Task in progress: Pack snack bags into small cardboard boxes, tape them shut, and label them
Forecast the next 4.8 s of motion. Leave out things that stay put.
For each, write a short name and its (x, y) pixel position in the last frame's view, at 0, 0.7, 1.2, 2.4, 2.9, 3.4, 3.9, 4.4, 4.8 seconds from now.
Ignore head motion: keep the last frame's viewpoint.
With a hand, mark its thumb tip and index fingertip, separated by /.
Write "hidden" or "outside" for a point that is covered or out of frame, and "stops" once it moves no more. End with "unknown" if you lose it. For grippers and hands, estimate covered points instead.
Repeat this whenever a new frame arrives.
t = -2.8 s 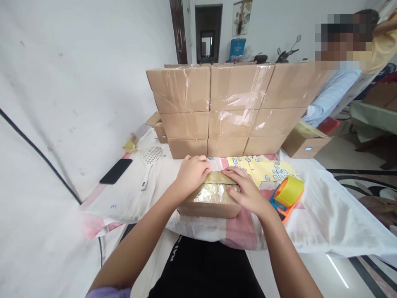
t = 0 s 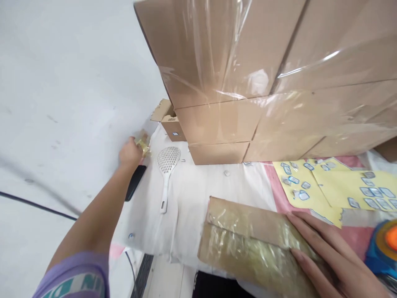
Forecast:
small cardboard box of snacks: hidden (259, 246) (263, 263) (272, 267) (273, 275) (277, 273) (275, 271) (278, 286) (277, 291)
orange and blue tape dispenser: (385, 248) (385, 248) (385, 248) outside outside outside outside stops
left hand: (142, 144)/(139, 143) (248, 270)/(254, 237) (265, 282)/(259, 248) outside/(280, 266) (289, 275)/(276, 261) (280, 266)/(279, 270) (275, 273)/(287, 276) (274, 296)/outside outside

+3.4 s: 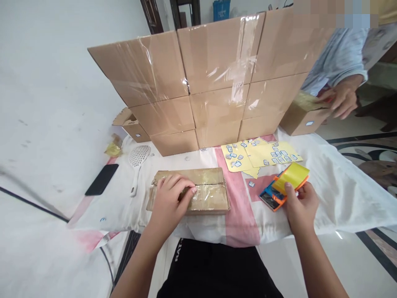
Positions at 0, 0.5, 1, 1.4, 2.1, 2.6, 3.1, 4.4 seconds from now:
small cardboard box of snacks: (191, 191) (188, 188) (183, 190) (181, 191) (174, 197) (174, 197) (175, 198) hidden
left hand: (192, 186)/(194, 190) (188, 189)/(195, 190) (184, 198)/(188, 204) (181, 203)/(184, 212) (180, 214)/(177, 242) (180, 214)/(185, 239) (180, 214)/(188, 230) (192, 209)/(189, 238)
right hand: (286, 182)/(288, 183) (247, 187)/(243, 182) (192, 195)/(206, 205) (193, 205)/(206, 210) (194, 215)/(202, 217) (188, 213)/(193, 222) (192, 202)/(197, 212) unknown

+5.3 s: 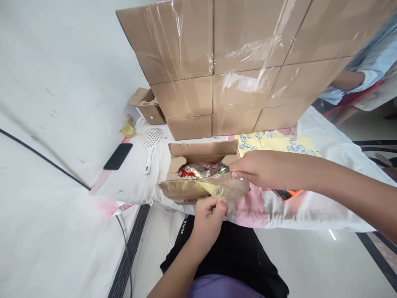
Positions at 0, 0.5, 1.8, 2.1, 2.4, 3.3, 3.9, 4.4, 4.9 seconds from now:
small cardboard box of snacks: (203, 174) (201, 177) (199, 176) (199, 176) (196, 176) (190, 174) (190, 170) (185, 173) (182, 173)
wide crumpled strip of used yellowish tape: (220, 190) (220, 198) (207, 206) (205, 208) (206, 206) (194, 208) (192, 206) (185, 202) (171, 202)
left hand: (225, 196)/(225, 219) (223, 198)/(221, 222) (205, 201)/(203, 224) (203, 204)/(194, 226) (203, 200)/(200, 218) (190, 197)/(193, 204) (193, 191)/(189, 209) (189, 196)/(178, 214) (177, 202)/(163, 218)
right hand: (238, 179)/(248, 187) (233, 181)/(245, 189) (216, 187)/(224, 194) (216, 186)/(225, 193) (218, 186)/(227, 189) (230, 191)/(236, 206) (196, 175)/(194, 182) (194, 172)/(197, 176) (188, 173)/(192, 177)

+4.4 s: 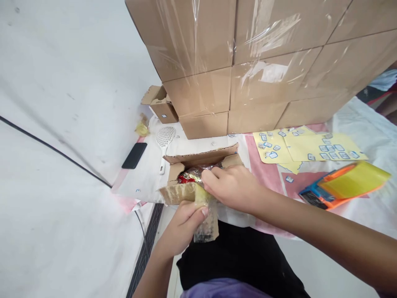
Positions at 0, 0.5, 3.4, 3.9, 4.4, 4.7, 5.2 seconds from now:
small cardboard box of snacks: (200, 175) (197, 176) (245, 170) (245, 170) (245, 170) (238, 167) (238, 166)
wide crumpled strip of used yellowish tape: (205, 217) (191, 219) (142, 121) (146, 116) (146, 124) stops
left hand: (207, 205)/(195, 224) (195, 213)/(180, 228) (140, 113)/(141, 118) (150, 115)/(144, 113) (208, 197)/(205, 169) (222, 192)/(232, 195) (217, 167)/(201, 139)

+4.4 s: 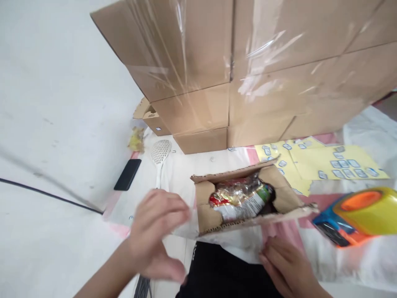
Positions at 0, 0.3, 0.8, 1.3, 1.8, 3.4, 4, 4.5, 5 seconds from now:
orange and blue tape dispenser: (357, 217) (357, 217) (357, 217) (357, 217) (357, 217) (351, 242) outside (375, 224) (356, 208)
fresh strip of clear tape: hidden hidden hidden hidden hidden hidden (350, 288) (229, 232) (219, 210)
left hand: (206, 274)/(202, 219) (225, 249)/(238, 253) (217, 202)/(197, 170) (218, 207)/(237, 190) (249, 226)/(240, 197) (343, 291)/(328, 254) outside (219, 238)/(225, 229) (217, 212)/(205, 184)
right hand: (264, 251)/(264, 262) (317, 242)/(305, 235) (323, 232)/(308, 234) (306, 195)/(283, 195) (289, 164)/(278, 168) (367, 245)/(355, 231) outside unknown

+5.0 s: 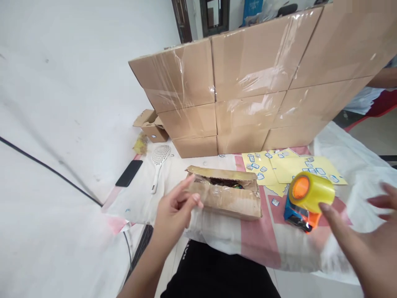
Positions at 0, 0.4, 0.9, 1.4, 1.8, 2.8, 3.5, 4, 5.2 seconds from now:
small cardboard box of snacks: (223, 192) (223, 192) (223, 192) (223, 192) (221, 193) (220, 190) (216, 188) stops
fresh strip of clear tape: (200, 192) (216, 204) (208, 204) (221, 189) (213, 192) (220, 191) stops
left hand: (196, 189)/(192, 174) (218, 212)/(218, 195) (208, 208)/(208, 194) (194, 192)/(194, 185) (205, 194)/(209, 176) (207, 200)/(219, 203) stops

